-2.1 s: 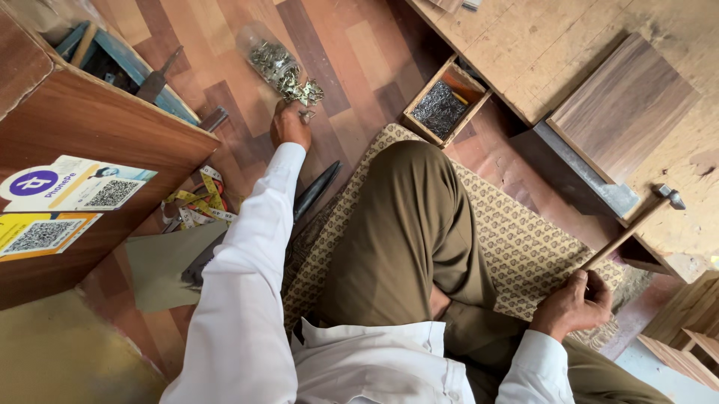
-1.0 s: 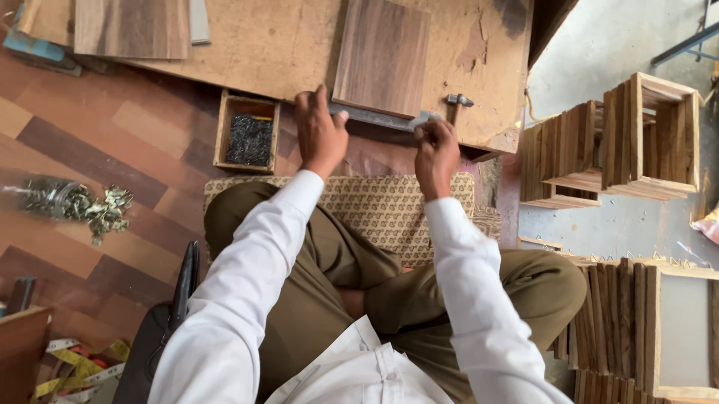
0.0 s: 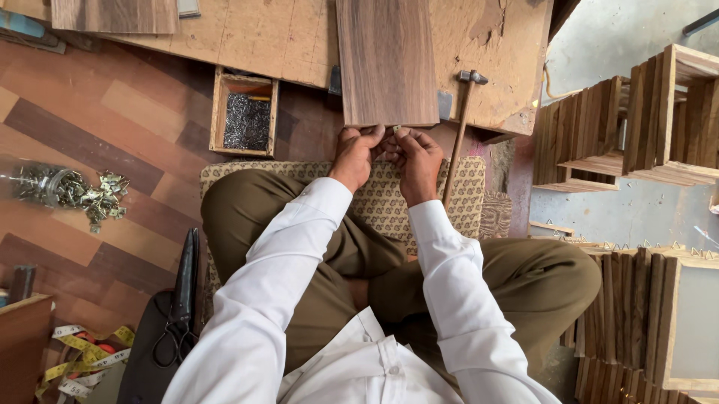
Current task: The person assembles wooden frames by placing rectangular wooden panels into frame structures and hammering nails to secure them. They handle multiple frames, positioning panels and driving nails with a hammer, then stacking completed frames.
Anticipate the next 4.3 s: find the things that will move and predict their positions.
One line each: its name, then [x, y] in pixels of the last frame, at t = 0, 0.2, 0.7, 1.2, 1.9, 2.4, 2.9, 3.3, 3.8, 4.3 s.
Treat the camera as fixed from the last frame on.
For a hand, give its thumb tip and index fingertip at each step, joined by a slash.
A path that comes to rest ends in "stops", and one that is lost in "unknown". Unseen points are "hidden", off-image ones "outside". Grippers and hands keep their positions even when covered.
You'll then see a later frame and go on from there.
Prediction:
wooden frame with backing panel: [388, 61] [390, 62] [388, 64] [386, 61] [384, 63] [384, 65] [385, 67] [387, 60] [386, 45] [386, 45]
small metal triangle hanger: [395, 129] [396, 127] [395, 127] [393, 127] [390, 129] [392, 129] [390, 130] [387, 109] stops
left hand: [381, 124]/[386, 124] [384, 126]/[388, 128] [381, 125]/[382, 124] [380, 125]/[382, 123] [379, 126]/[385, 128] [378, 127]/[384, 128] [377, 128]/[383, 133] [374, 122]/[378, 124] [363, 104]/[359, 108] [240, 134]/[248, 133]
right hand: [404, 128]/[398, 129] [403, 131]/[399, 132] [402, 129]/[399, 130] [402, 128]/[398, 128] [398, 126]/[392, 130] [396, 129]/[388, 129] [393, 129]/[387, 129] [401, 135]/[397, 133] [428, 192]/[442, 181] [431, 186]/[438, 181]

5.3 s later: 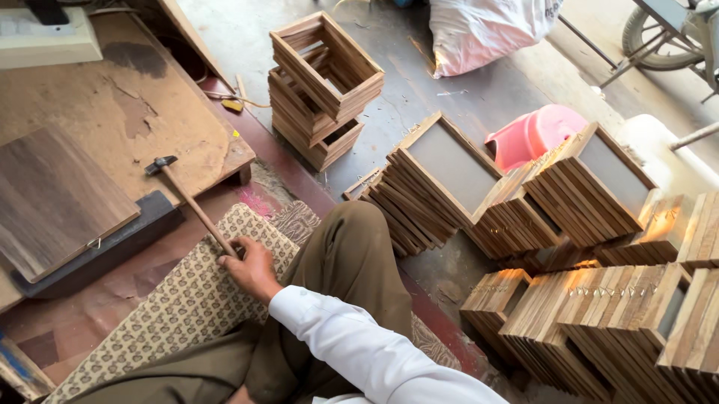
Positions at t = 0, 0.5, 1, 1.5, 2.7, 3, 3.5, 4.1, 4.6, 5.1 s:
wooden-handled hammer: [198, 210] [196, 209] [199, 208] [206, 202] [168, 239] [165, 246] [160, 217] [165, 242] [194, 203] [214, 209]
wooden frame with backing panel: [54, 202] [54, 202] [54, 202] [54, 202] [42, 189] [47, 189] [50, 191] [49, 189] [38, 192] [15, 201]
left hand: [46, 340]/[49, 335] [45, 333]/[46, 326] [39, 288]/[33, 281] [72, 233]/[68, 229] [96, 231]/[97, 227] [98, 224]/[96, 229] [80, 232]/[82, 227] [77, 233]/[74, 232] [93, 238]/[78, 229] outside/[12, 201]
right hand: [221, 259]/[232, 245] [219, 258]/[228, 244] [222, 255]/[231, 241] [231, 248]/[236, 239] [220, 273]/[224, 264] [217, 275]/[220, 262] [216, 270]/[212, 258] [220, 268]/[221, 258] [233, 248]/[231, 253] [241, 236]/[245, 227]

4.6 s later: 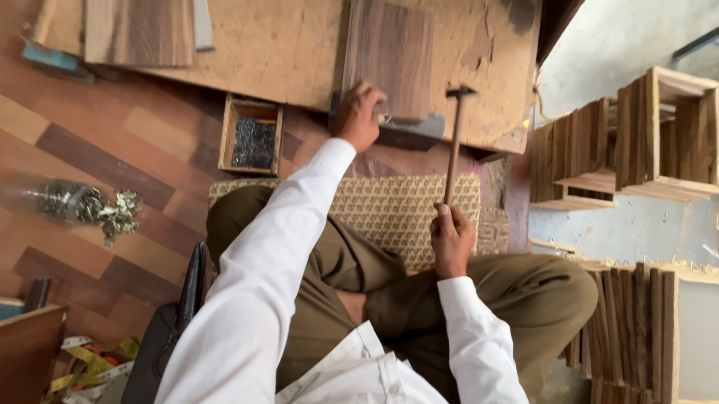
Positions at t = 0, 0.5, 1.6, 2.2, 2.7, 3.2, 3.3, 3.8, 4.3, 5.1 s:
wooden-handled hammer: [454, 151] [461, 169] hidden [440, 211] [440, 211] [454, 173] [453, 173] [456, 168] [458, 156] [441, 140]
wooden frame with backing panel: [388, 61] [399, 63] [436, 111] [404, 59] [382, 59] [385, 63] stops
left hand: [379, 116]/[381, 103] [402, 50]/[405, 63] [395, 15]/[384, 21] [255, 151]/[264, 141] [257, 149]/[262, 148] [266, 120]/[268, 120] [297, 106]/[299, 106] [376, 104]/[383, 103] [382, 110]/[384, 108] [368, 100]/[375, 98]
right hand: [445, 208]/[435, 209] [459, 206]/[464, 201] [461, 200]/[446, 181] [444, 121]/[453, 105] [405, 127]/[419, 102] [421, 221]/[438, 207] [423, 220]/[435, 205] [427, 214]/[433, 204] [439, 205]/[434, 199] [437, 207]/[445, 192]

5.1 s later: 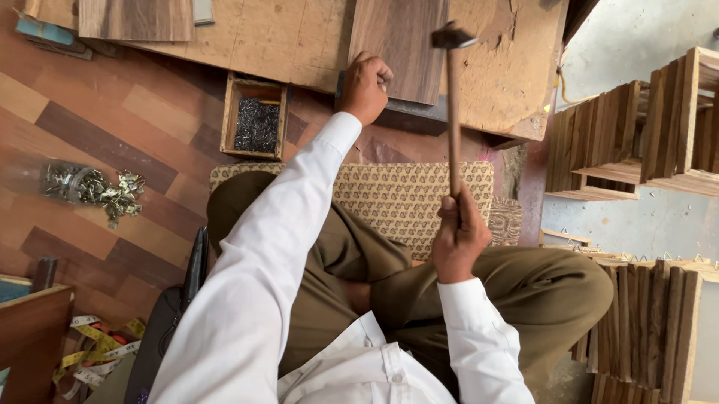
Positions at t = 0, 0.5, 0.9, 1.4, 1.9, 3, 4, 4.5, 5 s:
wooden-handled hammer: [454, 129] [423, 140] [448, 136] [463, 159] [466, 196] stops
wooden frame with backing panel: [397, 43] [397, 40] [396, 43] [400, 41] [516, 122] outside stops
open wooden frame: [705, 114] [705, 114] [705, 114] [705, 114] [705, 114] [707, 129] [438, 103] [413, 117] [415, 100]
left hand: [377, 81]/[385, 79] [379, 81]/[384, 74] [380, 78]/[385, 71] [370, 84]/[344, 61] [412, 145]/[416, 131] [360, 154]/[361, 144] [341, 78]/[355, 70] [340, 85]/[347, 76] [330, 72]/[339, 66]
right hand: [447, 199]/[455, 183] [434, 198]/[440, 187] [442, 202]/[447, 191] [446, 197]/[434, 197] [544, 210]/[527, 187] [661, 187]/[688, 183] [513, 140]/[494, 141] [515, 141]/[467, 148] [485, 149]/[481, 140]

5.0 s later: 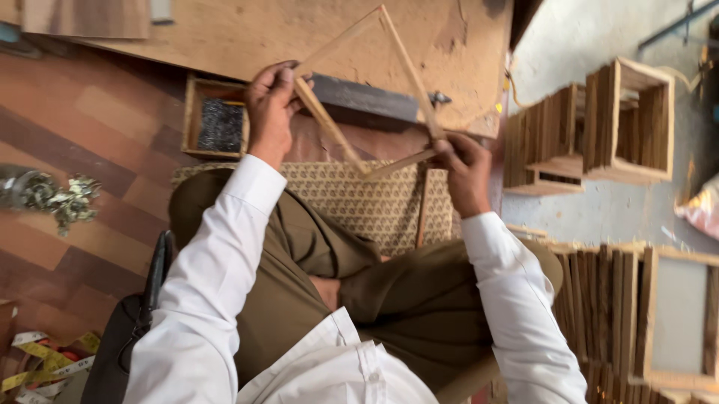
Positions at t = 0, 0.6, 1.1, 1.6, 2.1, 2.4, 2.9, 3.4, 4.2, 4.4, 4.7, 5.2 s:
open wooden frame: [368, 92] [333, 41] [323, 40] [321, 41] [320, 31] [320, 31] [320, 31] [356, 25] [359, 36] [351, 35] [345, 36] [269, 50]
wood-grain panel: [86, 17] [86, 17] outside outside outside [302, 65] [341, 41] [343, 53] [348, 55] [346, 52] [346, 51] [348, 19]
left hand: [286, 67]/[296, 62] [157, 34]/[135, 38] [139, 24]/[122, 31] [142, 9]/[131, 11] outside outside [295, 103]/[280, 57] [292, 94]/[289, 69] [292, 92]/[289, 75] [290, 92]/[289, 75] [290, 89]/[288, 72] [286, 54]/[274, 31]
right hand: [440, 141]/[436, 134] [393, 106]/[393, 91] [394, 99]/[394, 88] [391, 108]/[394, 90] [412, 70]/[436, 29] [396, 65]/[410, 27] [402, 91]/[404, 78] [395, 108]/[398, 100] [397, 111]/[400, 103] [400, 111]/[401, 102] [400, 108]/[400, 103] [412, 81]/[430, 65]

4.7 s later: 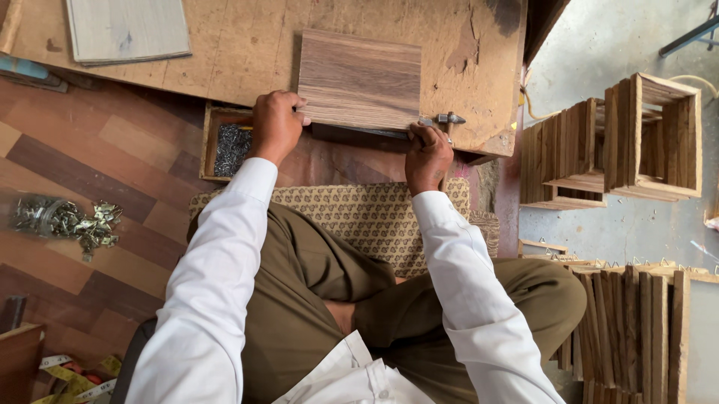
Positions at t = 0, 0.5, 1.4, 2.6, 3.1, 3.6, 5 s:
open wooden frame: [359, 83] [284, 115] [284, 115] [351, 80] [364, 82] [432, 99] [383, 77]
wood-grain panel: [359, 80] [367, 54] [357, 72] [360, 79] [352, 76] [348, 82] [353, 74]
left hand: [304, 115]/[302, 100] [300, 86]/[288, 64] [311, 119]/[306, 90] [307, 115]/[308, 105] [282, 121]/[274, 110] [246, 166]/[254, 154] [393, 116]/[394, 117]
right hand: [415, 131]/[414, 126] [427, 107]/[445, 91] [417, 112]/[426, 102] [412, 129]/[418, 121] [407, 128]/[408, 126] [405, 136]/[406, 129] [417, 144]/[425, 128]

